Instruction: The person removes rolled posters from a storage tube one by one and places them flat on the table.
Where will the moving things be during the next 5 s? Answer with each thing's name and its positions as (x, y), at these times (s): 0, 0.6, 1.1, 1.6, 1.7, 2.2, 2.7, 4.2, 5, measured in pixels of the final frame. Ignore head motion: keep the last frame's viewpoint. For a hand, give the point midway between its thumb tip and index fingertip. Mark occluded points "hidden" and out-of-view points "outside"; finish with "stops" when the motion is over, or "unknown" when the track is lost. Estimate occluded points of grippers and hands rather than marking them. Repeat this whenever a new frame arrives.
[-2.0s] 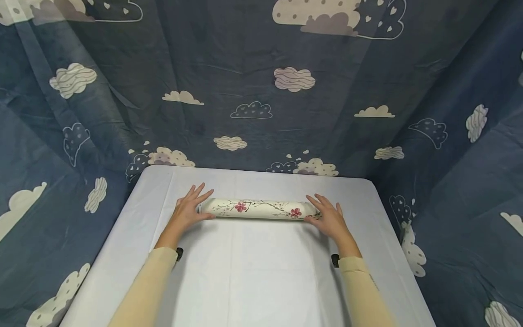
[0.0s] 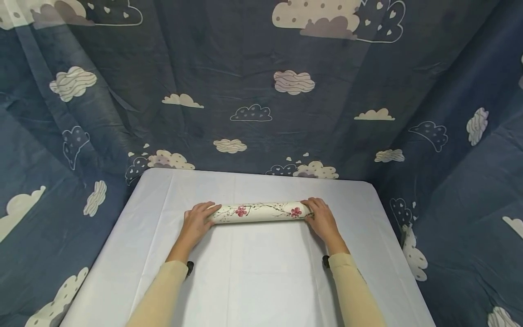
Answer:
left hand: (226, 212) (226, 215) (227, 217) (228, 220) stops
right hand: (310, 209) (310, 206) (310, 205) (310, 204) (310, 204) (309, 205) (304, 197) (271, 202) (258, 206)

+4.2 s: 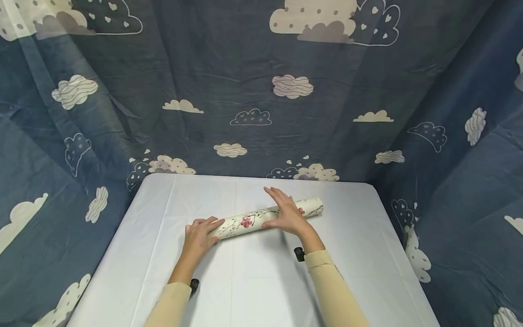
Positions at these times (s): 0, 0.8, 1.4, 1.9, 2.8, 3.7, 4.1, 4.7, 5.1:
left hand: (230, 227) (230, 227) (230, 227) (230, 227) (229, 227) (224, 226) (216, 227) (213, 227) (212, 230)
right hand: (271, 205) (259, 210) (247, 214) (236, 221) (231, 227) stops

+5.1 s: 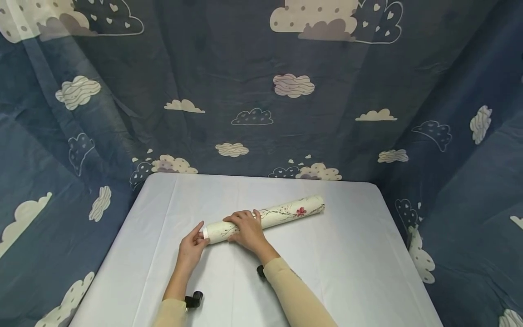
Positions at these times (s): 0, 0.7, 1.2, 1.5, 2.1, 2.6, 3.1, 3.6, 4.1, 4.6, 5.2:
cream storage tube with red blossom print: (266, 218) (266, 219) (265, 218) (265, 218) (266, 217) (270, 217) (274, 216) (277, 215) (280, 214) (283, 214) (285, 213)
right hand: (234, 227) (234, 230) (235, 230) (235, 230) (236, 230) (239, 228) (243, 227) (246, 226) (250, 226) (253, 226) (256, 225)

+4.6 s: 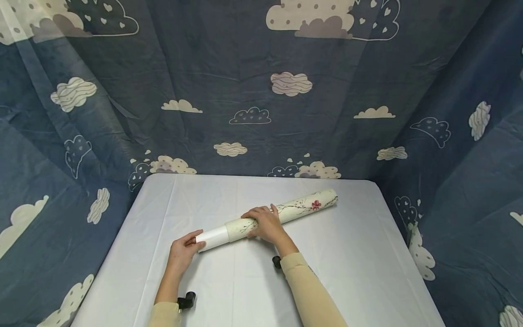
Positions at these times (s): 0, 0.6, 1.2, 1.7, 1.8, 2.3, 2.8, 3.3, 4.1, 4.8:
cream storage tube with red blossom print: (282, 213) (284, 212) (290, 212) (292, 212) (293, 212) (295, 211) (297, 212) (297, 212) (300, 211) (303, 211)
left hand: (212, 235) (212, 235) (211, 236) (210, 236) (210, 236) (209, 235) (208, 236) (206, 237) (200, 238) (197, 240)
right hand: (252, 225) (255, 224) (260, 223) (262, 223) (262, 223) (264, 222) (266, 222) (267, 222) (270, 221) (272, 221)

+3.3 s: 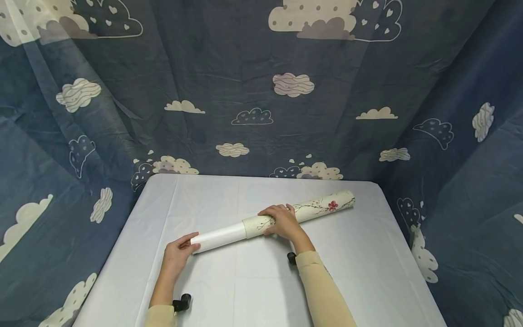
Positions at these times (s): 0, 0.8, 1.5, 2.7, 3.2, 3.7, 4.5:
cream storage tube with red blossom print: (299, 213) (302, 212) (305, 212) (309, 211) (312, 212) (314, 211) (316, 212)
left hand: (207, 237) (202, 238) (199, 240) (196, 241) (194, 241) (194, 240) (190, 243)
right hand: (269, 223) (271, 222) (274, 222) (280, 221) (281, 221) stops

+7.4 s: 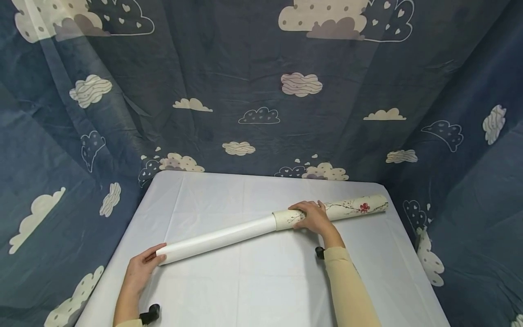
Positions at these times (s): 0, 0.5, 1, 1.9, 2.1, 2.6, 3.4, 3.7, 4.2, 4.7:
cream storage tube with red blossom print: (331, 211) (333, 212) (335, 212) (336, 216) (336, 219) (336, 227) stops
white rolled poster: (217, 240) (216, 240) (214, 243) (216, 248) (217, 247) (226, 245) stops
left hand: (176, 246) (172, 248) (168, 251) (168, 253) (170, 252) (177, 246) stops
right hand: (299, 217) (300, 216) (302, 216) (300, 210) (298, 209) (296, 206) (315, 209) (327, 213) (343, 223) (360, 232)

